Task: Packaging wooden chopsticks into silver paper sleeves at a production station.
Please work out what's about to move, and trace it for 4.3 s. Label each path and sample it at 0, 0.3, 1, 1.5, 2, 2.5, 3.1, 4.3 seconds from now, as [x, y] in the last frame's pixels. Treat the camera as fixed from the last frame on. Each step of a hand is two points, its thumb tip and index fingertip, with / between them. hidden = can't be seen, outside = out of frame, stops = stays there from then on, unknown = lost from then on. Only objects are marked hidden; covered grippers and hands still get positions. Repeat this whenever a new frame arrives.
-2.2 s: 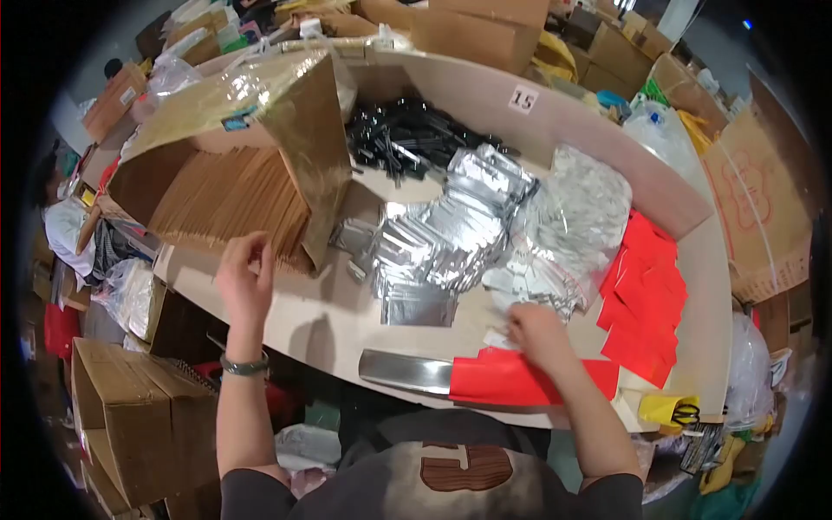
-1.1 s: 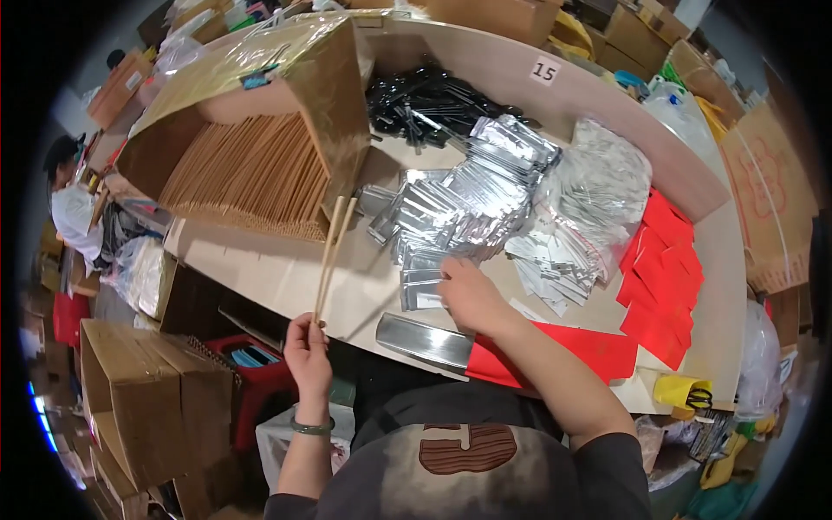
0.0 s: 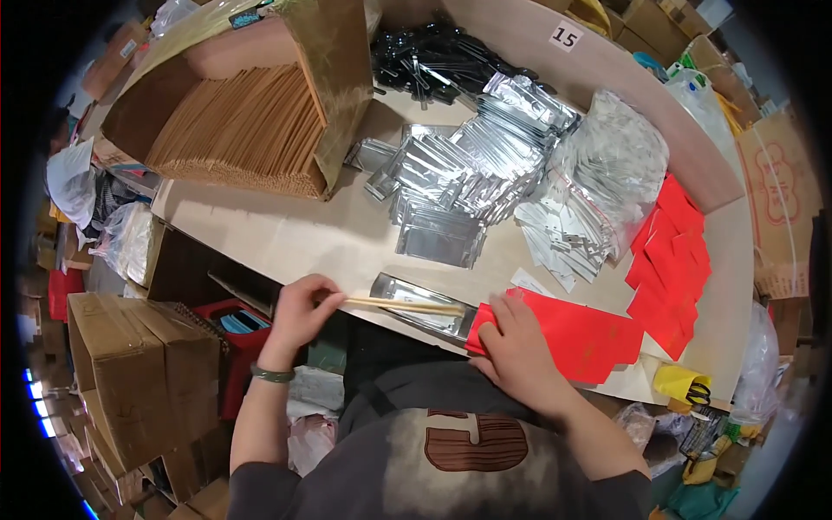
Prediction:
metal scoop-shaped loading guide: [424, 308] [424, 308] [547, 330] [469, 303] [452, 308] [412, 299] [412, 299] [455, 266]
red paper sleeve: hidden hidden hidden [612, 314] [576, 329] [576, 329] [576, 329] [683, 292]
pair of wooden chopsticks: [400, 305] [436, 286] hidden hidden hidden hidden hidden hidden
silver foil packet: [424, 309] [439, 296] hidden hidden hidden hidden hidden hidden
left hand: [344, 294]/[340, 294] [415, 286]/[412, 270] [492, 376]/[505, 346] [432, 336]/[428, 300] [451, 320]/[446, 264] [267, 147]/[260, 143] [282, 159]/[279, 151] [419, 305]/[408, 284]
right hand: [472, 350]/[483, 329] [473, 335]/[483, 309] [527, 374]/[533, 322] [503, 321]/[521, 325] [539, 280]/[549, 280] [467, 256]/[468, 256] [429, 293]/[423, 278] [603, 291]/[615, 270]

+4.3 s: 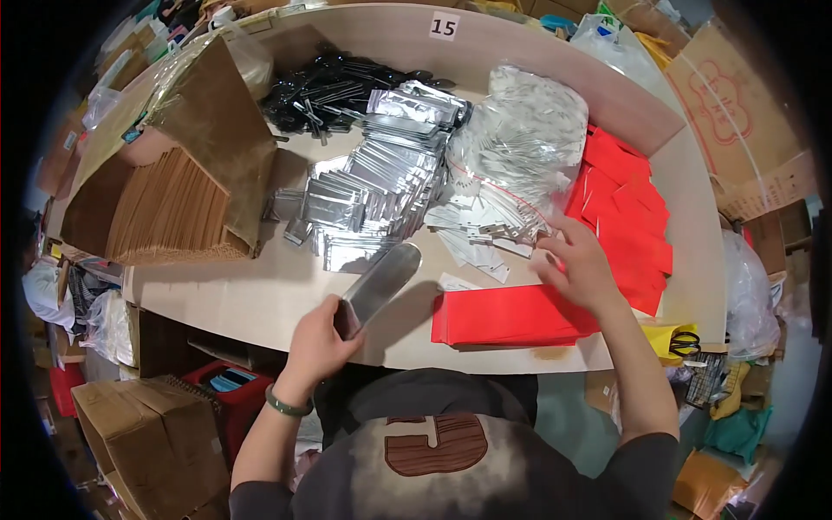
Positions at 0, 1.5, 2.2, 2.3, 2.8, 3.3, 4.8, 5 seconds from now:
metal scoop-shaped loading guide: [380, 289] [369, 335] [369, 335] [369, 335] [369, 335] [369, 335] [503, 372] [411, 298]
silver foil packet: hidden hidden hidden [361, 218] [358, 322] [367, 322] hidden hidden
left hand: [358, 332]/[342, 316] [367, 282]/[354, 236] [213, 226]/[216, 211] [215, 227]/[220, 212] [253, 309]/[256, 305] [334, 310]/[334, 312] [455, 394]/[467, 359] [392, 340]/[378, 312]
right hand: [536, 273]/[544, 249] [447, 248]/[458, 250] [355, 240]/[359, 236] [363, 243]/[370, 240] [385, 339]/[381, 329] [380, 309]/[373, 301] [457, 340]/[466, 312] [452, 323]/[482, 326]

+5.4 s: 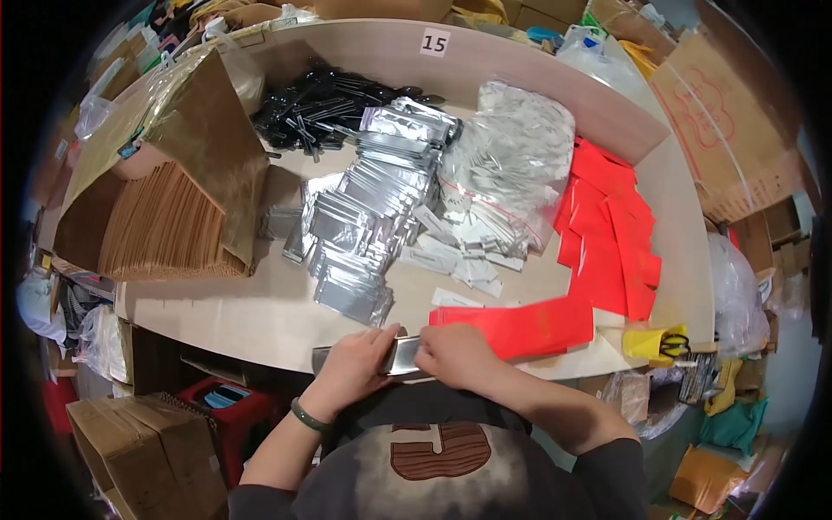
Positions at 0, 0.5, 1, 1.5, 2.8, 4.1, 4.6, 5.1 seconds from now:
metal scoop-shaped loading guide: [400, 355] [370, 361] [370, 361] [370, 361] [430, 338] [362, 351] stops
red paper sleeve: hidden hidden hidden hidden [545, 300] [499, 331] stops
silver foil packet: hidden hidden [358, 309] [386, 355] hidden hidden hidden hidden
silver foil packet: hidden hidden hidden hidden hidden hidden [331, 282] [360, 354]
left hand: [393, 376]/[398, 331] [197, 255]/[193, 251] [167, 253]/[165, 243] [298, 366]/[298, 368] [388, 361]/[380, 338] [212, 284]/[202, 264] [192, 249]/[191, 240] [269, 354]/[275, 348]
right hand: [420, 354]/[433, 351] [384, 319]/[386, 317] [369, 319]/[360, 304] [424, 372]/[427, 350] [478, 331]/[488, 324] [436, 281]/[443, 273] [351, 314]/[353, 304] [388, 360]/[381, 343]

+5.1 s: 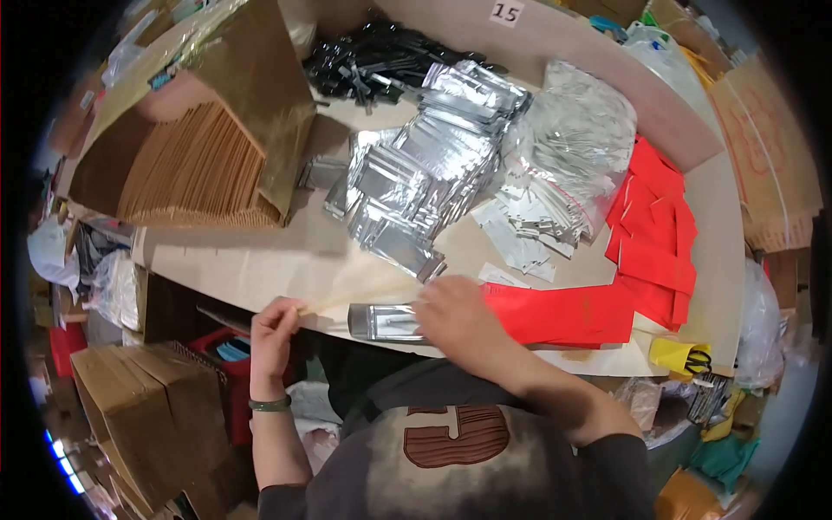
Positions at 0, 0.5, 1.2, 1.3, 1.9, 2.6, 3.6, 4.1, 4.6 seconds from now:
metal scoop-shaped loading guide: [393, 324] [393, 324] [382, 266] [381, 265] [364, 276] [379, 270] [519, 307] [447, 324] [441, 327]
red paper sleeve: [539, 316] [532, 328] [627, 277] [627, 277] [617, 218] hidden hidden hidden hidden
red paper sleeve: hidden hidden [583, 320] [583, 320] [583, 320] [583, 320] [583, 320] [568, 316] [542, 326]
pile of filled red sleeves: [653, 230] [653, 230] [640, 226] [635, 224] [638, 184] [649, 196] [653, 202] stops
pair of wooden chopsticks: [354, 294] [417, 298] hidden hidden hidden hidden hidden hidden hidden
silver foil packet: [395, 322] [420, 309] hidden hidden hidden hidden hidden hidden hidden
left hand: [295, 312]/[302, 306] [395, 310]/[382, 288] [349, 302]/[333, 286] [351, 300]/[335, 284] [346, 307]/[324, 304] [352, 303]/[331, 301] [461, 350]/[463, 325] [403, 350]/[400, 313] [430, 297]/[420, 248]
right hand: [423, 332]/[420, 313] [455, 341]/[461, 312] [661, 228]/[671, 235] [662, 232]/[670, 239] [659, 226]/[653, 175] [563, 156]/[562, 154] [492, 340]/[510, 309] [481, 320]/[493, 317] [491, 273]/[497, 265]

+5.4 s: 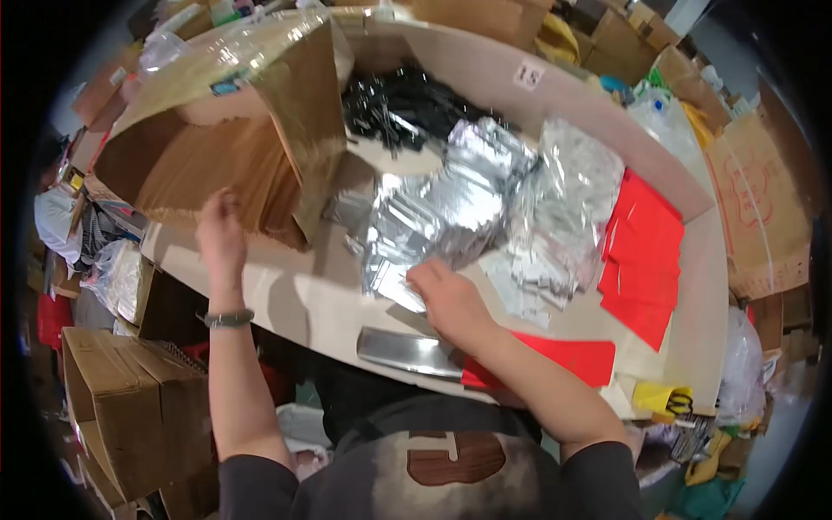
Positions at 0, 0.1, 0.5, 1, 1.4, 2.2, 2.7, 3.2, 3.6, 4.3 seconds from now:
metal scoop-shaped loading guide: [412, 354] [412, 354] [412, 354] [448, 342] [442, 343] [437, 345] [431, 351] [404, 342] stops
red paper sleeve: [539, 363] [539, 363] [531, 360] [551, 357] [591, 346] [644, 327] stops
red paper sleeve: hidden hidden hidden hidden [535, 360] [558, 351] [545, 358] [545, 358] [545, 358] [536, 355]
pair of wooden chopsticks: hidden [222, 188] [419, 348] hidden hidden hidden hidden hidden hidden hidden
pair of wooden chopsticks: hidden hidden hidden hidden hidden hidden hidden hidden [220, 169] [415, 328]
silver foil packet: [400, 289] [403, 340] [418, 357] hidden hidden hidden hidden hidden hidden hidden
silver foil packet: hidden hidden hidden hidden hidden hidden hidden [389, 281] [398, 309] [421, 345]
left hand: [227, 212]/[233, 214] [237, 255]/[248, 258] [383, 348]/[385, 342] [427, 365]/[427, 316] [418, 388]/[418, 357] [411, 375]/[416, 335] [432, 340]/[427, 291] [267, 219]/[268, 215] [219, 232]/[232, 236] [400, 333]/[393, 319]
right hand: [412, 302]/[412, 292] [412, 340]/[413, 328] [463, 384]/[471, 364] [469, 371]/[460, 347] [535, 368]/[543, 324] [485, 351]/[496, 353] [483, 266]/[483, 260] [411, 294]/[410, 287] [411, 321]/[414, 304] [447, 365]/[452, 341]

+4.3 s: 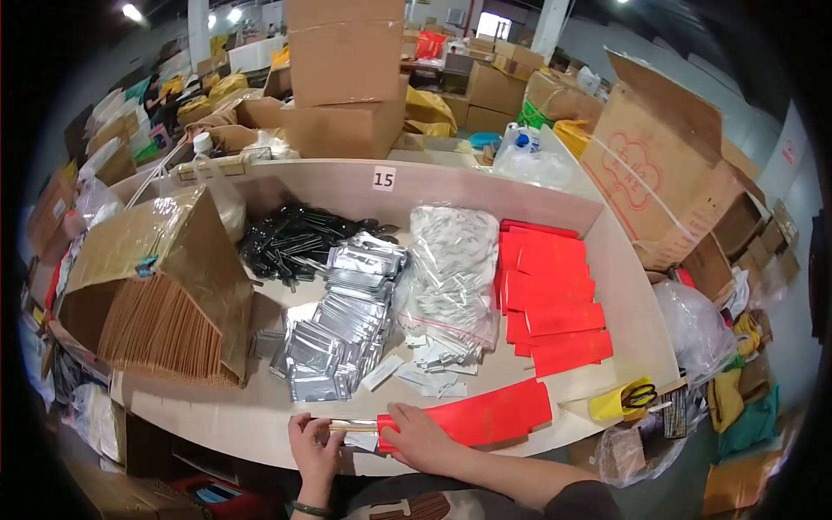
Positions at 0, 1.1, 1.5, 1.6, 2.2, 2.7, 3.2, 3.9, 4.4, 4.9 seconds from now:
metal scoop-shaped loading guide: [354, 435] [481, 456] [382, 419] [387, 427] [375, 434] [343, 438] [343, 438] [343, 438] [343, 438] [398, 416]
red paper sleeve: [462, 419] [568, 336] [568, 336] [568, 336] [568, 336] hidden hidden hidden hidden hidden
red paper sleeve: hidden [491, 407] [485, 412] [485, 411] [466, 394] [466, 419] [466, 419] [466, 419] [465, 424] [563, 354]
silver foil packet: hidden hidden hidden hidden hidden hidden [313, 382] [343, 438] [380, 433] hidden
left hand: [342, 432]/[332, 422] [427, 479]/[428, 452] [367, 447]/[353, 423] [367, 454]/[356, 424] [356, 461]/[341, 425] [268, 400]/[258, 382] [203, 345]/[202, 343] [278, 446]/[278, 450] [379, 440]/[374, 422] [382, 464]/[374, 439]
right hand: [391, 449]/[387, 428] [434, 447]/[432, 413] [416, 422]/[437, 422] [418, 420]/[435, 420] [401, 417]/[409, 418] [374, 375]/[371, 368] [316, 374]/[321, 373] [373, 441]/[370, 427] [404, 448]/[399, 422] [479, 427]/[476, 399]

